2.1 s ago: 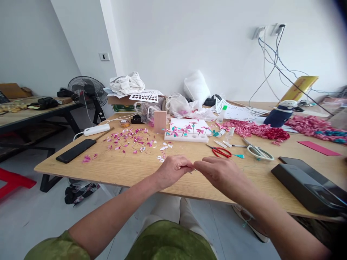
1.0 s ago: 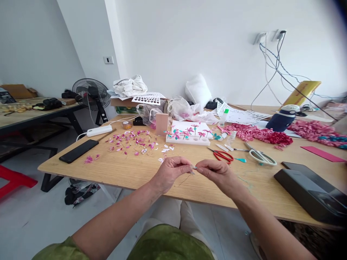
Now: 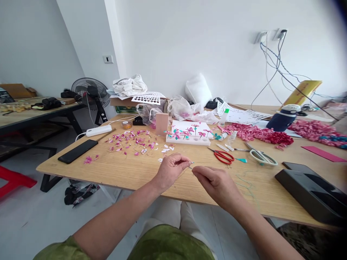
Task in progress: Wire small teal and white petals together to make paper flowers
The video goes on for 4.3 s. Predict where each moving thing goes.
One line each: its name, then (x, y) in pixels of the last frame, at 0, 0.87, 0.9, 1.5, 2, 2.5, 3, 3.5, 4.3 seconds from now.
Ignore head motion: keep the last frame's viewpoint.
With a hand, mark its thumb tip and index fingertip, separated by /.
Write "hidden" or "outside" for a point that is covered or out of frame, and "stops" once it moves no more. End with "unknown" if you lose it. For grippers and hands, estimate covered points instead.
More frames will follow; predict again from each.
white paper petal on wire, partly wrapped in teal: (190, 164) (192, 163) (191, 163) (188, 163) (181, 161) (182, 163) (186, 165) (187, 167) (185, 169)
thin teal thread: (246, 184) (242, 185) (242, 184) (238, 181) (231, 178) (232, 181) (235, 183) stops
left hand: (192, 163)/(193, 167) (192, 161)/(193, 164) (192, 161)/(193, 164) (188, 161)/(189, 164) (181, 159)/(182, 162) (182, 162)/(182, 166) (185, 163)/(186, 166) (187, 165)/(188, 168) (186, 167)/(186, 168)
right hand: (198, 174)/(196, 181) (196, 165)/(194, 165) (196, 165)/(194, 164) (191, 163)/(190, 166) (185, 161)/(185, 161) (186, 162)/(187, 164) (189, 163)/(191, 167) (190, 165)/(190, 168) (188, 167)/(189, 169)

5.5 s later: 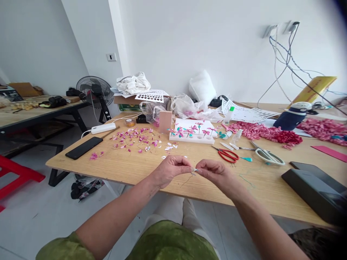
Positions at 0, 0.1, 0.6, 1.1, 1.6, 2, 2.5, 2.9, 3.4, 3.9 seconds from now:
white paper petal on wire, partly wrapped in teal: (194, 171) (193, 168) (193, 165) (194, 173) (192, 164) (190, 170) (190, 164) (194, 176) (190, 163) (194, 167)
left hand: (193, 169)/(194, 171) (192, 166)/(193, 169) (193, 165)/(194, 168) (197, 170)/(201, 173) (193, 162)/(193, 166) (193, 168)/(195, 172) (191, 161)/(191, 165) (196, 172)/(196, 176) (192, 162)/(192, 166) (195, 164)/(194, 168)

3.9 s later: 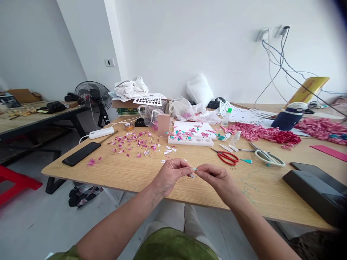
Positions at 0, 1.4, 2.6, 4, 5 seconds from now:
white paper petal on wire, partly wrapped in teal: (193, 172) (194, 181) (190, 170) (191, 172) (192, 177)
left hand: (194, 170)/(193, 173) (195, 178)/(195, 181) (190, 168)/(191, 172) (192, 169)/(192, 173) (192, 176)/(194, 181)
right hand: (197, 172)/(195, 177) (201, 171)/(201, 177) (195, 179)/(192, 184) (195, 179)/(191, 182) (200, 180)/(197, 185)

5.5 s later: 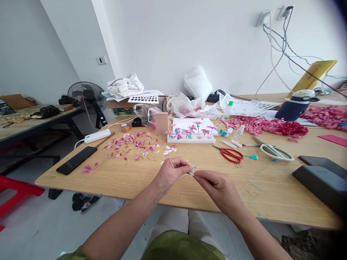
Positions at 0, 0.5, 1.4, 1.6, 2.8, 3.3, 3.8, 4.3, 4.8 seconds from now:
white paper petal on wire, partly wrapped in teal: (192, 170) (187, 155) (186, 153) (183, 147) (180, 151) (182, 149) (189, 158) (193, 174) (206, 208)
thin teal thread: (250, 189) hidden hidden hidden hidden hidden hidden (249, 201) (250, 199)
left hand: (193, 168)/(192, 172) (188, 152)/(188, 154) (186, 151)/(186, 154) (183, 145)/(182, 147) (181, 149)/(183, 151) (182, 147)/(181, 149) (190, 156)/(191, 159) (194, 171)/(193, 175) (208, 203)/(208, 207)
right hand: (196, 177)/(194, 182) (191, 147)/(191, 153) unknown

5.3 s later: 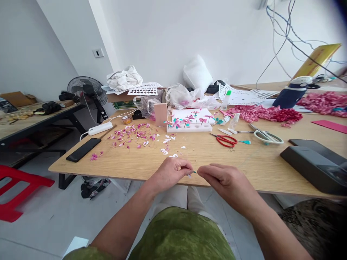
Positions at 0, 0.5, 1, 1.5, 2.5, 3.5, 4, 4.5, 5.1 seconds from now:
white paper petal on wire, partly wrapped in teal: (193, 173) (191, 167) (192, 173) (191, 173) (192, 168) (188, 162) (190, 167) (188, 165) (188, 169)
thin teal thread: (237, 168) (238, 167) (214, 183) (212, 184) (208, 184) (209, 183) (210, 183) (199, 181) (206, 177)
left hand: (193, 171)/(196, 175) (192, 166)/(191, 169) (193, 170)/(193, 173) (192, 171)/(195, 176) (192, 166)/(192, 169) (187, 161)/(189, 165) (192, 165)/(191, 169) (187, 162)/(187, 165) (187, 166)/(190, 172)
right hand: (201, 173)/(198, 178) (195, 175)/(192, 179) (198, 167)/(197, 171) (197, 171)/(194, 177) (196, 165)/(195, 171) (192, 172)/(190, 177) (193, 163)/(193, 169) (192, 163)/(192, 169) (195, 157)/(194, 163)

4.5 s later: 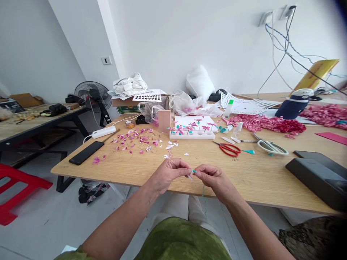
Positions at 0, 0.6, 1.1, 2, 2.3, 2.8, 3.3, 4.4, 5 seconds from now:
white paper petal on wire, partly wrapped in teal: (192, 173) (193, 178) (188, 167) (196, 180) (191, 171) (177, 159) (188, 167) stops
thin teal thread: (204, 191) (211, 188) (214, 191) (220, 198) (209, 191) (223, 179) (248, 187) (247, 184) (246, 186)
left hand: (192, 170)/(192, 174) (192, 175)/(194, 181) (189, 166)/(190, 170) (195, 177)/(198, 183) (191, 171)/(191, 173) (176, 157)/(176, 159) (188, 165)/(188, 170) (186, 167)/(187, 171) (186, 167)/(186, 171)
right hand: (196, 172)/(196, 177) (200, 166)/(198, 171) (194, 179)/(195, 189) (198, 171)/(199, 179) (196, 171)/(198, 177) (227, 179)/(230, 186) (194, 172)/(189, 163) (190, 172)/(188, 170) (189, 168)/(192, 172)

